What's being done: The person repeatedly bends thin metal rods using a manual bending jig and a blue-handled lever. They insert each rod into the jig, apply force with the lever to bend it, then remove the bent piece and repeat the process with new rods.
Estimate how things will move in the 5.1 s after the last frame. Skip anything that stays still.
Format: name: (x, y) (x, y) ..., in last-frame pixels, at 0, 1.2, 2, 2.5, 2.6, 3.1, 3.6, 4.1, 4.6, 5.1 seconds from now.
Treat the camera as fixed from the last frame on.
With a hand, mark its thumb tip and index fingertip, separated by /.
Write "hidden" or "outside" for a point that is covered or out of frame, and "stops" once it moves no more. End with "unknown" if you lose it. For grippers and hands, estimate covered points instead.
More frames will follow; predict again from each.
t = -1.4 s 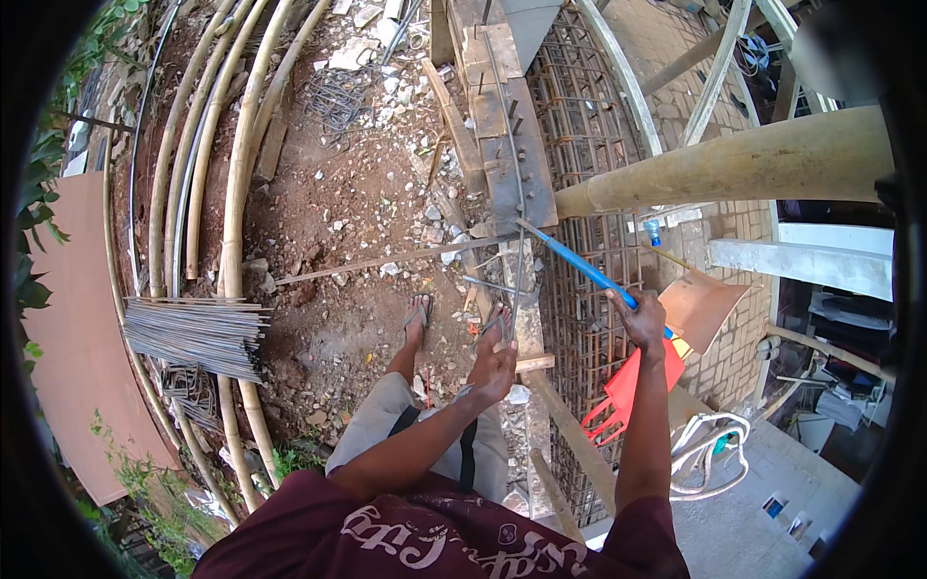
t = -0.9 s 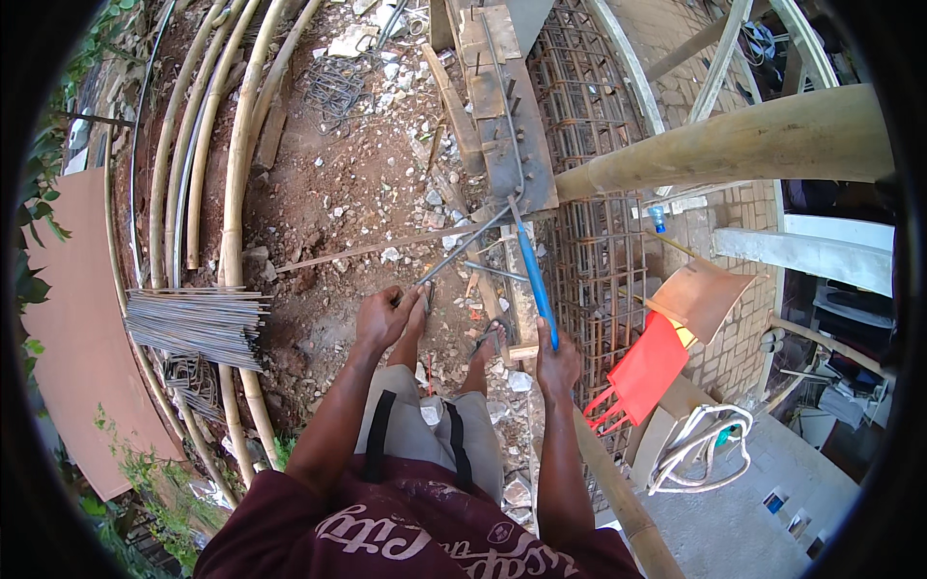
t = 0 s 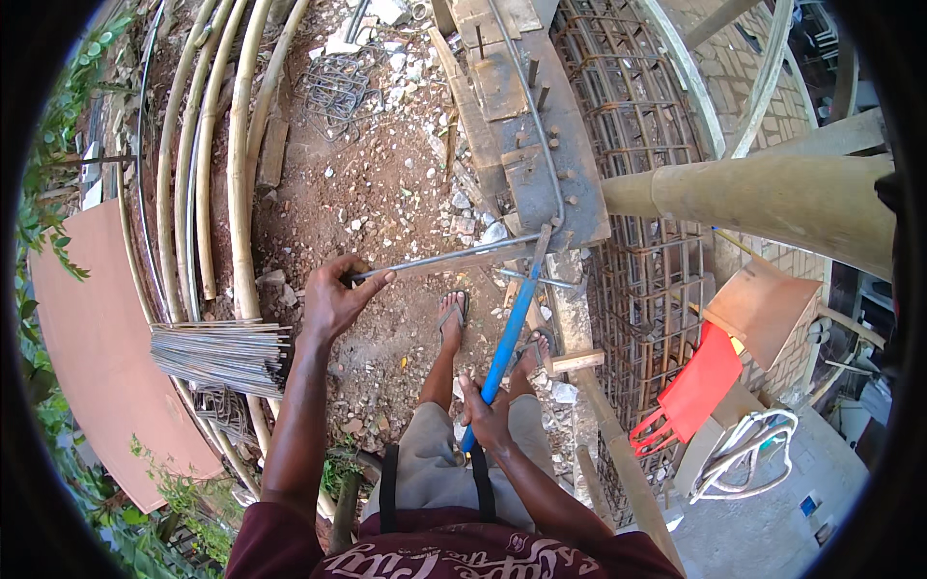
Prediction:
blue-handled bending lever: (508, 336) (626, 432) (641, 309) (639, 267) (644, 274) (650, 278) (567, 316) (550, 305) (530, 337) (519, 338)
thin steel rod: (549, 156) (553, 165) (554, 191) (545, 179) (544, 177) (550, 176) (550, 151) (535, 141) (539, 138) (539, 147)
left hand: (391, 278)/(367, 280) (438, 200)/(424, 195) (427, 187)/(397, 194) (417, 178)/(387, 181) (414, 176)/(386, 179) (568, 346)/(573, 347) (473, 306)/(455, 315) (464, 307)/(449, 300) (437, 289)/(427, 279) (469, 251)/(442, 156)
right hand: (461, 382)/(467, 406) (589, 450)/(582, 469) (668, 368)/(677, 376) (679, 300)/(696, 305) (675, 304)/(696, 309) (674, 311)/(692, 308) (563, 375)/(568, 395) (546, 375)/(551, 391) (494, 396)/(501, 410) (477, 399)/(482, 410)

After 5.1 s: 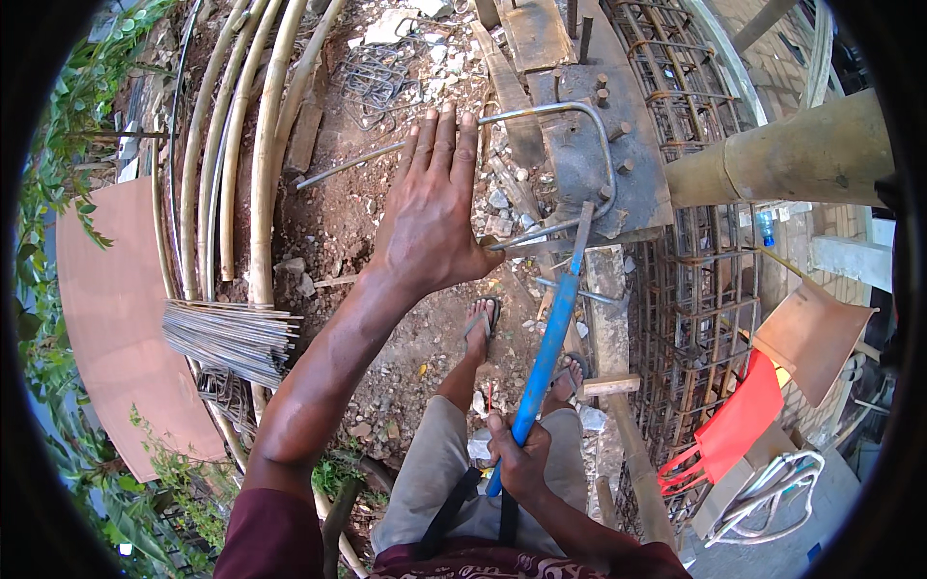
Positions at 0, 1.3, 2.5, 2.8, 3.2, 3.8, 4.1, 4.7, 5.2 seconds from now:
blue-handled bending lever: (549, 352) (563, 373) (684, 361) (716, 297) (733, 268) (702, 279) (608, 330) (626, 348) (545, 335)
thin steel rod: (584, 107) (589, 116) (549, 30) (538, 24) (536, 26) (546, 24) (547, 21) (545, 21) (565, 92)
left hand: (495, 235)/(465, 111) (497, 241)/(512, 202) (512, 25)/(505, 51) (503, 16)/(503, 45) (505, 21)/(499, 51) (503, 23)/(488, 45) (501, 19)/(485, 36) (503, 19)/(485, 40) (479, 13)/(457, 37)
right hand: (490, 420)/(495, 434) (502, 429)/(515, 451) (672, 443)/(676, 459) (743, 333)/(767, 344) (760, 300)/(783, 302) (749, 328)/(772, 345) (631, 389)/(635, 434) (612, 435)/(621, 452) (503, 424)/(518, 446)

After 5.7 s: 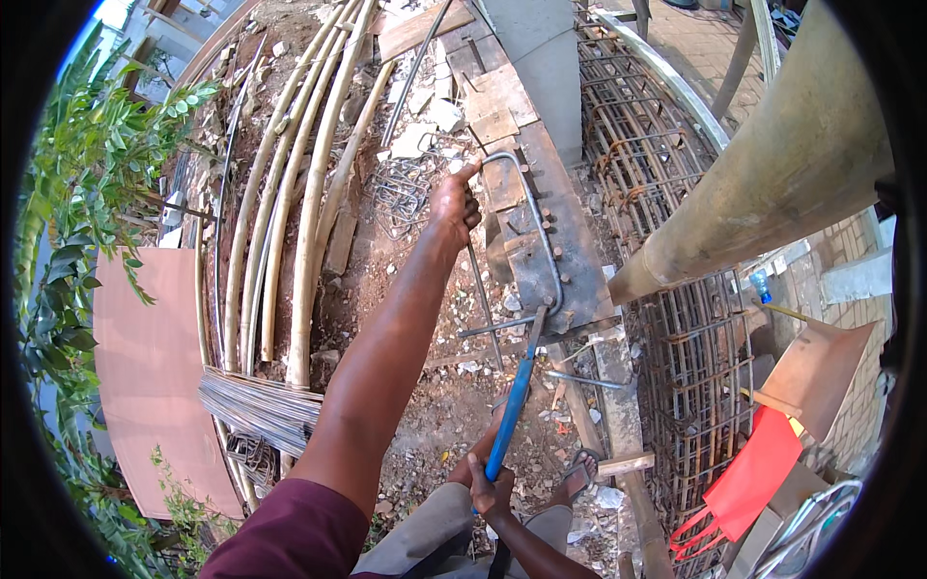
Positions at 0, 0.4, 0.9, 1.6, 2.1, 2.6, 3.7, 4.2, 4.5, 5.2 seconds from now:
blue-handled bending lever: (514, 402) (517, 398) (606, 483) (628, 445) (669, 359) (674, 355) (575, 412) (514, 415) (505, 400) (585, 479)
thin steel rod: (510, 156) (512, 152) (482, 258) (485, 252) (482, 251) (485, 245) (483, 239) (483, 246) (486, 253) (473, 251)
left hand: (477, 158)/(458, 183) (477, 158)/(468, 177) (433, 169)/(462, 167) (423, 283)/(429, 309) (414, 283)/(426, 300) (420, 260)/(419, 290) (420, 255)/(417, 280) (414, 259)/(409, 296) (422, 265)/(421, 291) (466, 168)/(439, 179)
right hand: (469, 461)/(472, 477) (478, 455)/(482, 475) (560, 530)/(559, 548) (588, 528)/(591, 546) (724, 402)/(745, 423) (721, 392)/(747, 402) (580, 496)/(587, 507) (458, 473)/(465, 496) (450, 446)/(459, 474) (527, 523)/(526, 546)

